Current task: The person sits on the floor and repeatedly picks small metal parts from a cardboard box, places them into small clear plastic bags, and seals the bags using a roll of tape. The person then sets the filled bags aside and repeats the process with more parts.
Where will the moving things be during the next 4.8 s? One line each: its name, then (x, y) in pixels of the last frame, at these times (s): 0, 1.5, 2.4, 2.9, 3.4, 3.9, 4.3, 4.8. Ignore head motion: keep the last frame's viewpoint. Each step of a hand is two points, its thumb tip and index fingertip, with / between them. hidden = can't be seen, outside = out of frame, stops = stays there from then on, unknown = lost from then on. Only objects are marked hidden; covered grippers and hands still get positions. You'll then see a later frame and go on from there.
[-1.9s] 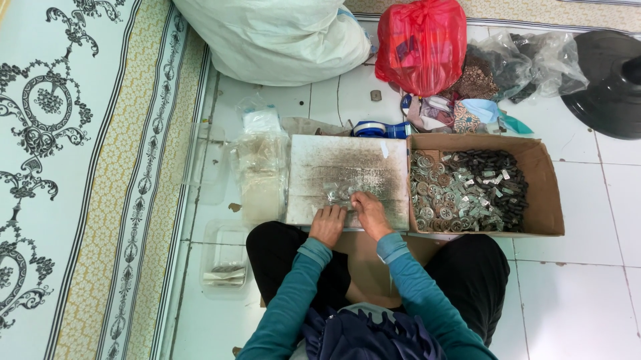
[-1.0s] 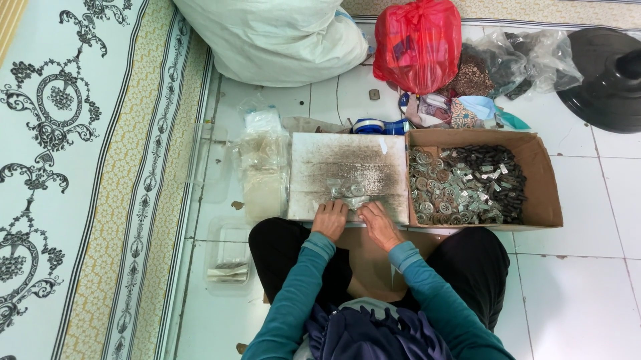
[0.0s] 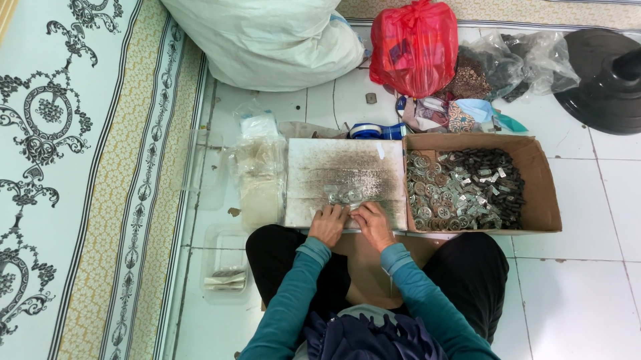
left hand: (342, 215)/(346, 208) (343, 212)/(345, 203) (344, 213)/(345, 204) (343, 213)/(345, 205) (343, 213)/(345, 205) (342, 213)/(345, 205) (342, 212)/(343, 206) (336, 208)/(332, 207)
right hand: (353, 214)/(352, 215) (377, 210)/(379, 203) (381, 222)/(383, 226) (381, 226)/(381, 225) (381, 226)/(390, 203) (377, 211)/(387, 185) (354, 211)/(353, 204) (358, 201)/(361, 202)

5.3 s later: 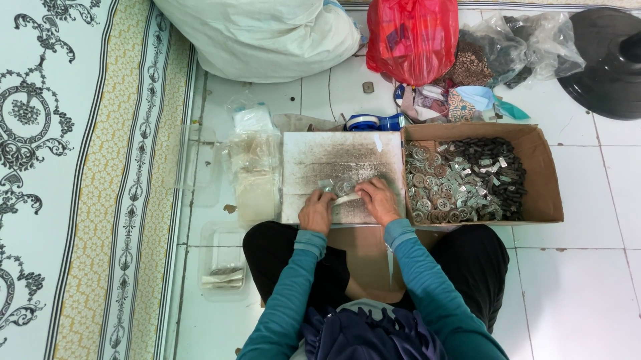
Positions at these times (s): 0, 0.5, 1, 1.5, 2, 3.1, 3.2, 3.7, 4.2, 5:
small clear plastic bag of metal parts: (343, 191) (341, 191) (343, 187) (341, 181) (339, 181) (339, 180) (339, 180) (339, 180) (339, 180) (330, 184)
piece of clear tape: hidden hidden hidden hidden hidden (408, 113) (408, 114) (407, 114) (400, 107) (330, 172)
right hand: (358, 192)/(357, 191) (358, 196)/(359, 192) (356, 183)/(361, 187) (390, 120)/(391, 120) (395, 118)/(393, 117) (415, 116)/(411, 105) (419, 117)/(412, 106) (417, 113)/(416, 105) (398, 118)/(398, 101) (345, 176)/(327, 168)

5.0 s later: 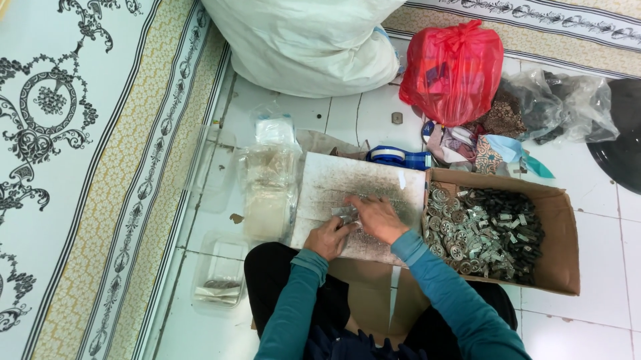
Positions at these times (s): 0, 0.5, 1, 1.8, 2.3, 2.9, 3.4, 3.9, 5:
small clear plastic bag of metal parts: (348, 217) (351, 215) (348, 221) (205, 294) (221, 289) (214, 279) stops
left hand: (343, 231)/(354, 228) (350, 235)/(353, 230) (344, 228)/(345, 227) (193, 286)/(195, 275) (213, 286)/(213, 287) (252, 254)/(259, 247) (390, 255)/(404, 252) (434, 261)/(436, 251) (377, 214)/(377, 200)
right hand: (364, 212)/(347, 200) (361, 218)/(364, 176) (355, 235)/(354, 222) (217, 290)/(218, 290) (234, 287)/(235, 290) (263, 280)/(258, 278) (437, 251)/(433, 243) (458, 255)/(458, 244) (407, 218)/(404, 212)

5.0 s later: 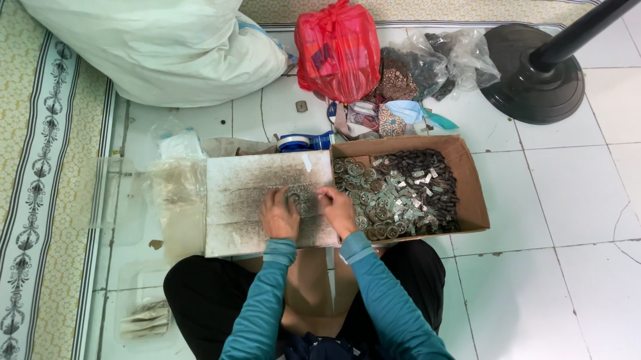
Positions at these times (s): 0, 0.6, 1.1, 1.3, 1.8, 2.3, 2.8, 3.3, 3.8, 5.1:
round silver metal buckle: hidden hidden (356, 175) (352, 173) (295, 204) (292, 205) (292, 205) (292, 205) (292, 205) hidden
round silver metal buckle: hidden hidden hidden hidden hidden hidden hidden (361, 192) (335, 198) (280, 207)
left hand: (289, 200)/(286, 187) (353, 181)/(355, 175) (348, 179)/(349, 175) (350, 174)/(354, 167) (285, 207)/(281, 192) (347, 206)/(348, 205) (346, 197)/(347, 194) (358, 192)/(355, 191) (334, 199)/(331, 200) (348, 204)/(347, 205)
right hand: (320, 197)/(316, 193) (347, 184)/(343, 171) (358, 177)/(355, 175) (355, 170)/(355, 169) (296, 202)/(293, 195) (355, 200)/(351, 190) (357, 193)/(357, 190) (365, 193)/(369, 187) (338, 198)/(343, 195) (356, 207)/(357, 198)

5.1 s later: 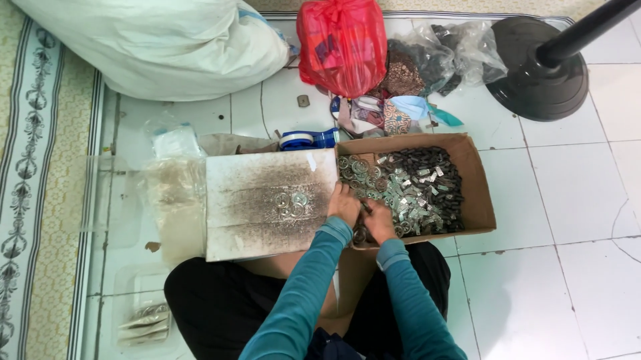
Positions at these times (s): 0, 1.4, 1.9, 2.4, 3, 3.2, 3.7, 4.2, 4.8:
round silver metal buckle: (362, 204) (293, 201) (301, 200) stops
round silver metal buckle: hidden hidden hidden hidden (349, 200) (322, 205) (298, 205) (299, 211) (299, 211)
left hand: (353, 206)/(352, 207) (290, 200)/(287, 192) (349, 207)/(358, 199) (351, 212)/(352, 210) (351, 206)/(355, 192) (322, 212)/(324, 198) (298, 212)/(304, 203) (355, 222)/(355, 219) (357, 214)/(358, 207)
right hand: (361, 209)/(361, 199) (298, 195)/(294, 189) (362, 194)/(361, 190) (358, 219)/(358, 207) (354, 205)/(354, 200) (324, 210)/(324, 204) (340, 200)/(333, 194) (365, 221)/(364, 214) (370, 210)/(370, 209)

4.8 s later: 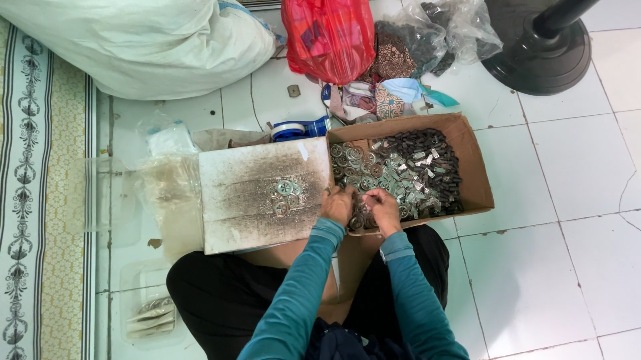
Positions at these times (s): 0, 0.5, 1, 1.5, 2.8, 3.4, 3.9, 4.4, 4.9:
round silver metal buckle: (361, 198) (311, 195) (299, 199) (287, 203) (287, 203) (287, 203) (287, 203) (287, 203) hidden
round silver metal buckle: hidden hidden hidden hidden (357, 193) (353, 195) (354, 194) (347, 193) (268, 204)
left hand: (352, 202)/(352, 194) (307, 199)/(305, 198) (308, 196)/(310, 192) (343, 215)/(346, 214) (351, 197)/(352, 193) (356, 207)/(352, 191) (359, 210)/(349, 192) (349, 201)/(343, 193) (260, 207)/(255, 201)
right hand: (364, 197)/(364, 195) (315, 195)/(316, 192) (343, 187)/(341, 184) (357, 212)/(358, 207) (362, 197)/(363, 189) (360, 197)/(357, 189) (359, 196)/(359, 189) (351, 193)/(353, 193) (271, 194)/(274, 190)

